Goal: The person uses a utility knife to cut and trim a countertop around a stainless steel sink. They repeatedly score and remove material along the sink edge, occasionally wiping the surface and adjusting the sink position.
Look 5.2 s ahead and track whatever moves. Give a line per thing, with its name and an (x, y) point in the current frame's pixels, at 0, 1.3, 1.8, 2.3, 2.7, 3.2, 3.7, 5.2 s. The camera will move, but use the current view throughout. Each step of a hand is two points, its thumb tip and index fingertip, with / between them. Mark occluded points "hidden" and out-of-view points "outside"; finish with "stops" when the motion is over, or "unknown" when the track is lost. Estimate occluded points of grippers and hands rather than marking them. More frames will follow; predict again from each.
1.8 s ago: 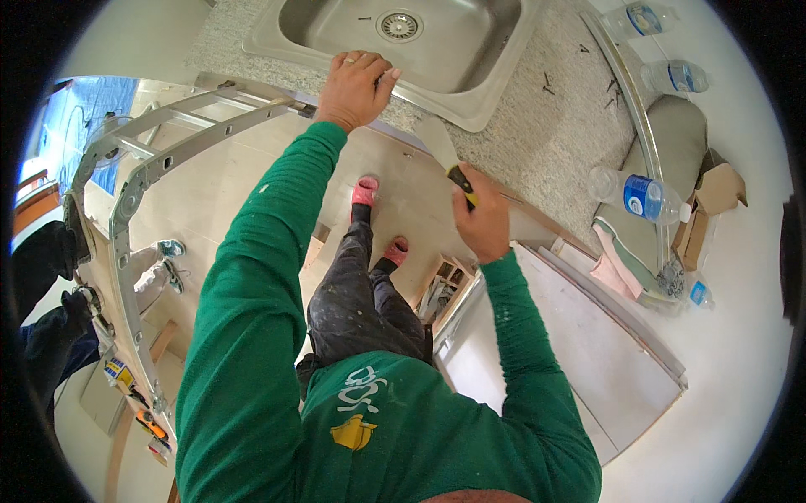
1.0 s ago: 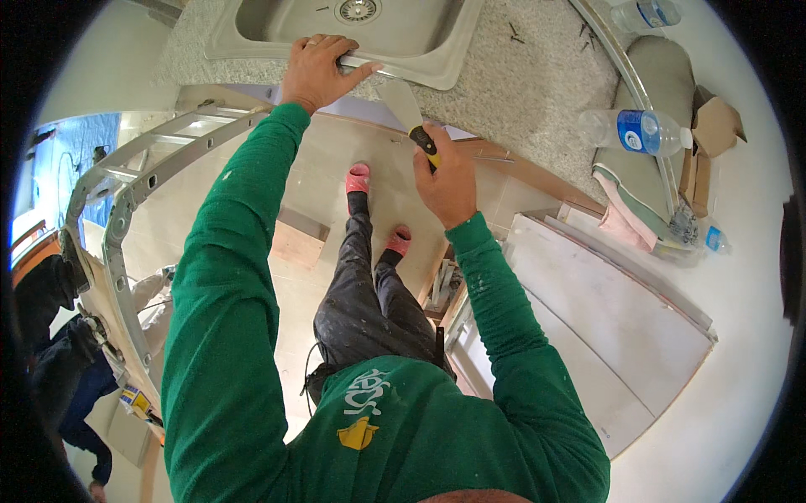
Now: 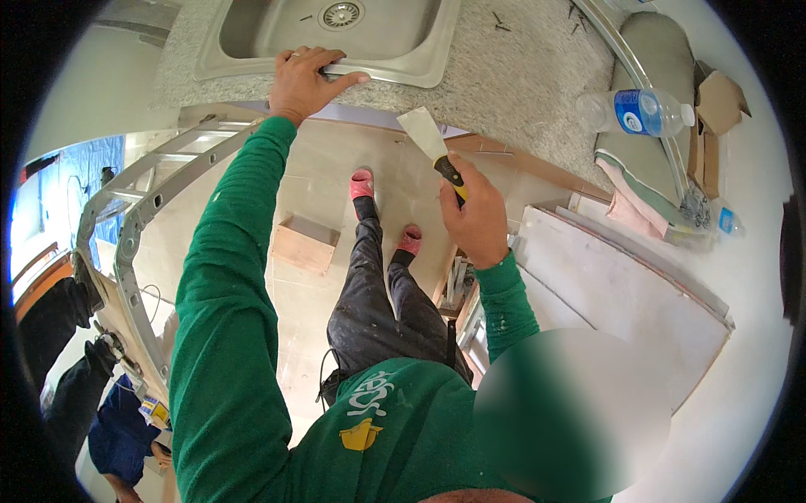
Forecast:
putty knife with black and yellow handle: (440, 160) (411, 152) (337, 144) (346, 125) (348, 148) (323, 128) (330, 128) (333, 88)
left hand: (362, 80)/(340, 58) (364, 83)/(340, 61) (355, 84)/(341, 66) (252, 112)/(263, 93) (327, 83)/(332, 64) (308, 77)/(322, 65) (280, 113)/(310, 77) (260, 46)/(288, 22)
right hand: (443, 184)/(453, 155) (402, 180)/(402, 165) (318, 143)/(310, 151) (334, 117)/(322, 122) (333, 147)/(319, 160) (305, 124)/(294, 138) (321, 120)/(304, 145) (533, 82)/(537, 80)

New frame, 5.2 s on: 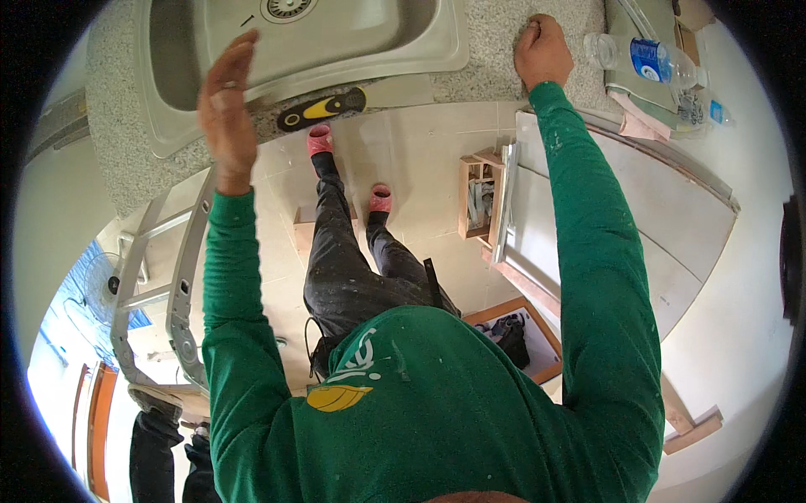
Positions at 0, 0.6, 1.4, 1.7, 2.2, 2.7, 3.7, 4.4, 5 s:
putty knife with black and yellow handle: (353, 99) (360, 93) (388, 109) (395, 115) (409, 111) (409, 103) (460, 124) (454, 114) (459, 119)
left hand: (230, 86)/(245, 38) (300, 86)/(302, 51) (320, 124)/(321, 72) (357, 133)/(354, 81) (379, 139)/(374, 87) (374, 151)/(367, 97) (458, 208)/(446, 177) (476, 179)/(478, 175) (383, 67)/(378, 28)

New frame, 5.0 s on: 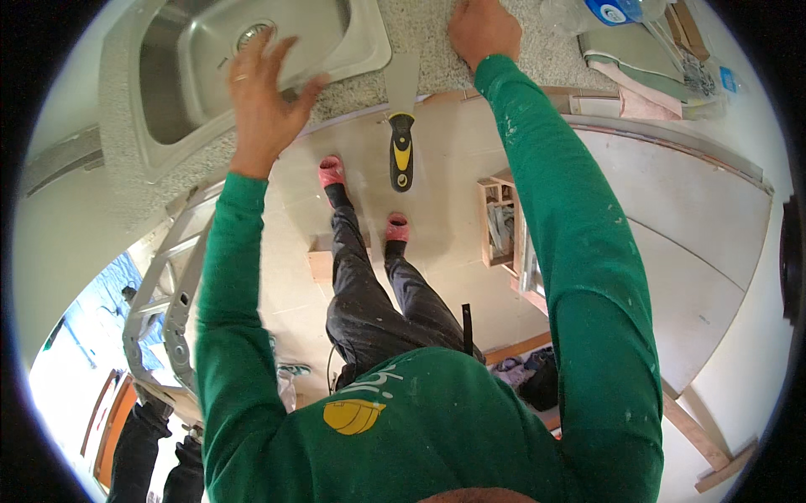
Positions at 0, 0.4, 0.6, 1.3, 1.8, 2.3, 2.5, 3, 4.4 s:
putty knife with black and yellow handle: (402, 121) (402, 121) (402, 121) (412, 110) (415, 106) (411, 101) (407, 101) (418, 101) (418, 90)
left hand: (319, 83)/(300, 48) (333, 79)/(321, 52) (332, 81)/(319, 56) stops
right hand: (468, 1)/(472, 2) (460, 74)/(482, 54) (397, 196)/(441, 171) (387, 181)/(445, 145) (404, 206)/(468, 161) (414, 119)/(427, 106) (416, 150)/(437, 128) (454, 167)/(472, 132) (461, 167)/(478, 138)

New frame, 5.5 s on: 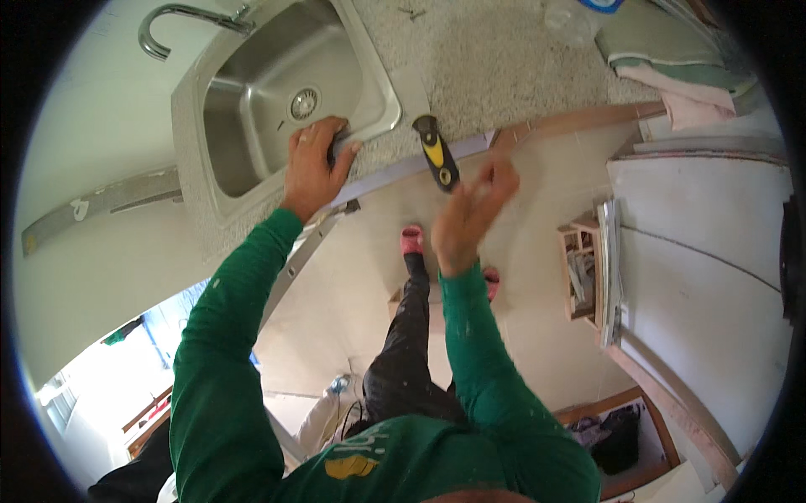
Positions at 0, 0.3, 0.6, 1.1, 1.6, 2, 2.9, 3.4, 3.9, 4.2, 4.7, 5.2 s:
putty knife with black and yellow handle: (426, 126) (436, 115) (433, 118) (431, 109) (429, 107) (427, 106) (427, 107) stops
right hand: (468, 181)/(489, 160) (457, 136)/(481, 116) (447, 149)/(483, 114) (444, 140)/(473, 108) (457, 175)/(489, 139) (428, 173)/(455, 121) (420, 147)/(445, 112) (426, 132)/(448, 116) (427, 138)/(448, 121) (446, 110)/(458, 83) (468, 11)/outside (486, 6)/outside

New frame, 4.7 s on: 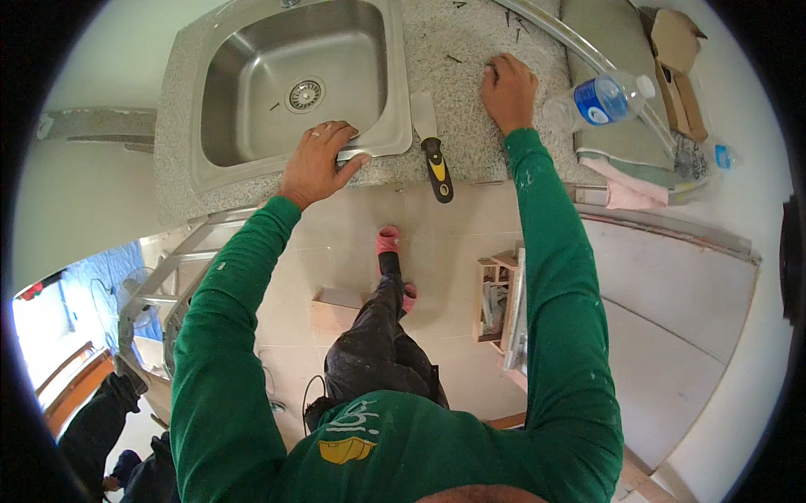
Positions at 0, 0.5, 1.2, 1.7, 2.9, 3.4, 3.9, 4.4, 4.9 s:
small dark screw: hidden (506, 75) hidden hidden (309, 170) (307, 171) (302, 177) (301, 177) hidden
left hand: (363, 158)/(352, 133) (349, 147)/(338, 134) (316, 125)/(305, 113) (308, 121)/(304, 115) (307, 175)/(300, 179) (309, 180)/(300, 182) (306, 183)/(297, 189) (301, 188)/(298, 182) (321, 173)/(314, 174)
right hand: (484, 73)/(487, 59) (500, 74)/(509, 57) (398, 92)/(388, 75) (307, 115)/(291, 84) (336, 72)/(334, 63) (335, 74)/(329, 66) (336, 79)/(331, 67) (339, 77)/(333, 67) (374, 54)/(368, 43)

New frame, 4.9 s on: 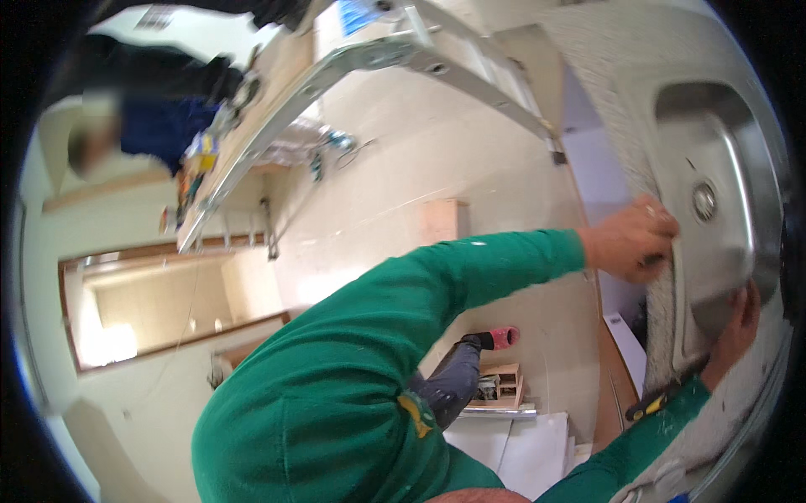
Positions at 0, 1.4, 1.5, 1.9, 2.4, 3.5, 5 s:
putty knife with black and yellow handle: (652, 405) (652, 405) (652, 405) (652, 405) (652, 405) (676, 393) (713, 403)
left hand: (660, 265)/(660, 259) (659, 244)/(664, 231) (657, 245)/(663, 232) (646, 235)/(653, 223) (656, 247)/(662, 237) (691, 195)/(689, 186) (690, 191)/(686, 179)
right hand: (745, 298)/(751, 285) (739, 264)/(742, 251) (738, 264)/(741, 251) (736, 268)/(741, 257) (751, 299)/(755, 287) (664, 385)/(674, 391) (702, 420)/(715, 421)

